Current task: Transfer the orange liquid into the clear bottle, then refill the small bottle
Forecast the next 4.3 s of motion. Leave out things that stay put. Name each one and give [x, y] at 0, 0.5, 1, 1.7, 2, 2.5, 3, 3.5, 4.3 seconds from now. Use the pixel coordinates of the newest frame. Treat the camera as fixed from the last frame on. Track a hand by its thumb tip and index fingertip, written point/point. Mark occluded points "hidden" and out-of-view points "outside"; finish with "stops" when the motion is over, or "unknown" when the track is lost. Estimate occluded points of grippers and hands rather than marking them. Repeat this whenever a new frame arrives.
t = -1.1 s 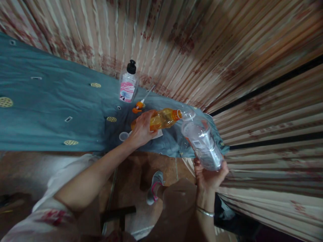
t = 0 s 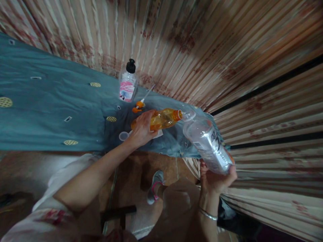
right hand: [234, 165]/[224, 153] [234, 167]/[225, 154] [236, 168]/[226, 153] [239, 170]/[229, 155] stops

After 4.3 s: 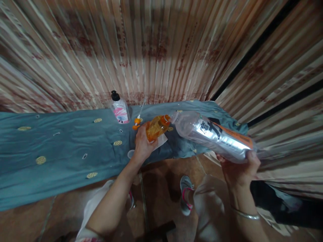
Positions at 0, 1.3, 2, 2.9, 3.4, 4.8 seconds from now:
large clear bottle with silver label: [213, 136] [211, 136] [206, 135] [209, 135] stops
right hand: [249, 150]/[236, 138] [246, 151]/[231, 138] [241, 150]/[230, 134] [243, 151]/[229, 137] [244, 150]/[230, 134] [244, 151]/[231, 135]

